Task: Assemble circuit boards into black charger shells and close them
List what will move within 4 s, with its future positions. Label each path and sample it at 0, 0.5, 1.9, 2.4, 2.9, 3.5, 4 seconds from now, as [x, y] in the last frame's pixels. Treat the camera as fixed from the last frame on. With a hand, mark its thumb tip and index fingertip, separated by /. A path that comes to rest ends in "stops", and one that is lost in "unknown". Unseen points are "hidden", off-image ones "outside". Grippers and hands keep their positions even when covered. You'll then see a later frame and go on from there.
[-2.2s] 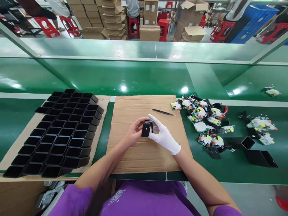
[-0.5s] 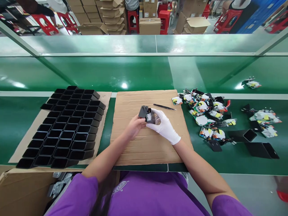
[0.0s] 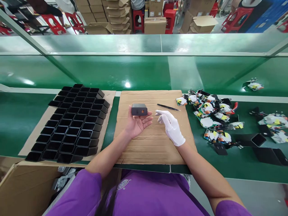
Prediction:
black charger with plug cap: [139, 110] [141, 110] [123, 79] stops
black charger shell: [101, 103] [101, 103] hidden hidden [97, 101] [153, 114] [149, 121]
circuit board with black plug cap: [255, 86] [255, 86] [255, 86] [242, 74] [229, 63] [193, 108] [169, 117]
left hand: [128, 103]/[148, 111] [129, 103]/[147, 110] [130, 97]/[128, 93] [118, 129]/[120, 124] [105, 103]/[103, 101] [153, 117]/[149, 112] [151, 127]/[148, 113]
right hand: [161, 114]/[154, 111] [155, 116]/[151, 119] [210, 82]/[210, 74] unknown

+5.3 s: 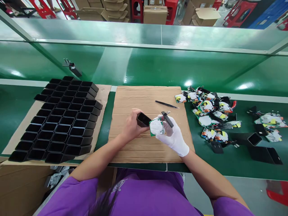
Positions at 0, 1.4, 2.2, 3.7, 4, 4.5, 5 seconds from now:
black charger shell: [144, 120] [148, 128] [148, 127] [148, 127] [148, 127] [152, 123] [152, 123]
circuit board with black plug cap: [158, 126] [154, 128] [154, 127] [150, 126] [151, 127] [154, 122] [154, 123]
left hand: [150, 124]/[143, 114] [156, 133]/[154, 118] [157, 136]/[154, 118] [157, 134]/[152, 116] [158, 134]/[153, 117] [154, 133]/[152, 114] [153, 124]/[156, 117]
right hand: [154, 134]/[158, 116] [148, 135]/[155, 121] [147, 134]/[153, 127] [146, 136]/[152, 114] [144, 137]/[147, 115] [149, 127]/[147, 116] [148, 129]/[147, 114]

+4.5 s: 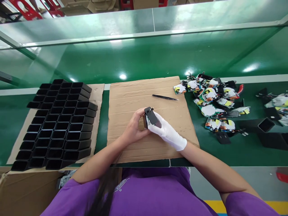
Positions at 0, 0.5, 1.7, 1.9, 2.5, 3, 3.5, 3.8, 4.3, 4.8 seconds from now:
black charger shell: [149, 119] [150, 120] [149, 121] [148, 119] [132, 114] [133, 116] [144, 113] [147, 116] [151, 119] [152, 122]
circuit board with black plug cap: [151, 118] [150, 119] [148, 121] [147, 119] hidden hidden [141, 114] [146, 116] [153, 116] [152, 121]
left hand: [153, 129]/[149, 110] [150, 121]/[154, 112] [149, 121]/[152, 111] [147, 118]/[150, 109] [133, 110]/[141, 113] [135, 109]/[142, 115] [141, 110]/[143, 103] [146, 117]/[148, 106] [146, 118]/[152, 109] [145, 119]/[153, 111]
right hand: [146, 125]/[144, 113] [145, 126]/[144, 111] [146, 124]/[145, 108] [145, 123]/[146, 106] [152, 127]/[153, 106] [151, 126]/[150, 109] [146, 124]/[148, 105] [147, 120]/[146, 108] [149, 118]/[145, 116] [147, 122]/[144, 110]

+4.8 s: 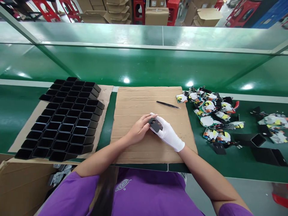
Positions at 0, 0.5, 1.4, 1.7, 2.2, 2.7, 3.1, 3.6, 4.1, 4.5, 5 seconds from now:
black charger shell: [155, 125] [155, 126] [146, 118] [148, 120] [150, 121] [150, 122] [150, 122] [150, 123] [150, 122] [151, 120] [139, 114]
circuit board with black plug cap: [155, 125] [155, 126] [146, 116] [148, 119] [150, 121] [151, 121] [151, 122] [151, 122] [150, 122] [150, 119] hidden
left hand: [149, 122]/[157, 116] [150, 124]/[158, 116] [155, 125]/[150, 112] [154, 126]/[151, 112] [154, 127]/[151, 113] [154, 127]/[152, 113] [154, 127]/[152, 114] [154, 128]/[152, 113] [155, 129]/[152, 113] [154, 125]/[154, 110] [137, 110]/[147, 116]
right hand: [150, 125]/[148, 114] [152, 125]/[150, 113] [149, 127]/[147, 111] [149, 128]/[147, 112] [150, 128]/[146, 113] [150, 128]/[145, 115] [150, 128]/[145, 117] [151, 128]/[146, 116] [150, 128]/[146, 114] [151, 124]/[150, 111] [154, 127]/[161, 110]

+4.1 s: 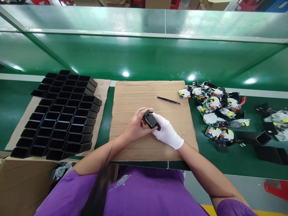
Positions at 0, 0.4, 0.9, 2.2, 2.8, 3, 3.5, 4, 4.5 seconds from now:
black charger shell: [150, 120] [151, 117] [137, 112] [135, 110] [137, 109] [145, 114] [154, 113] stops
circuit board with black plug cap: [150, 119] [149, 117] hidden hidden hidden [137, 112] [155, 112] [153, 114] [153, 114]
left hand: [155, 127]/[152, 110] [154, 123]/[155, 107] [136, 107]/[147, 114] [135, 109]/[146, 110] [136, 106]/[148, 111] [142, 108]/[148, 109] [152, 117]/[152, 105] [152, 118]/[153, 106] [151, 118]/[153, 107]
right hand: [150, 126]/[146, 111] [151, 122]/[150, 108] [154, 125]/[162, 108] [153, 124]/[156, 108] [153, 124]/[155, 108] [151, 125]/[155, 107] [155, 116]/[151, 108] [153, 118]/[150, 108] [151, 120]/[150, 108]

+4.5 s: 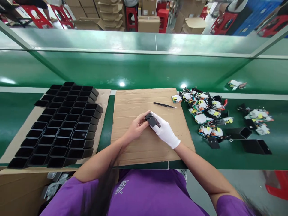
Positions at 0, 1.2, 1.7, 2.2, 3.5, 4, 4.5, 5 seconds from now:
black charger shell: [152, 120] [115, 80] stops
circuit board with black plug cap: [151, 120] [113, 73] stops
black charger shell: [93, 107] [93, 107] [93, 107] [93, 107] [146, 127] [140, 122] [147, 125] [147, 123]
circuit board with black plug cap: [235, 85] [220, 84] [202, 88] [176, 93] [160, 126] [154, 119] [160, 119] [162, 121]
left hand: [150, 121]/[151, 111] [144, 115]/[146, 115] [144, 118]/[146, 116] [119, 109]/[115, 102] [158, 130]/[157, 115] [155, 125]/[150, 114] [155, 131]/[153, 111] [153, 130]/[148, 118]
right hand: [150, 123]/[148, 112] [210, 81]/[213, 79] unknown

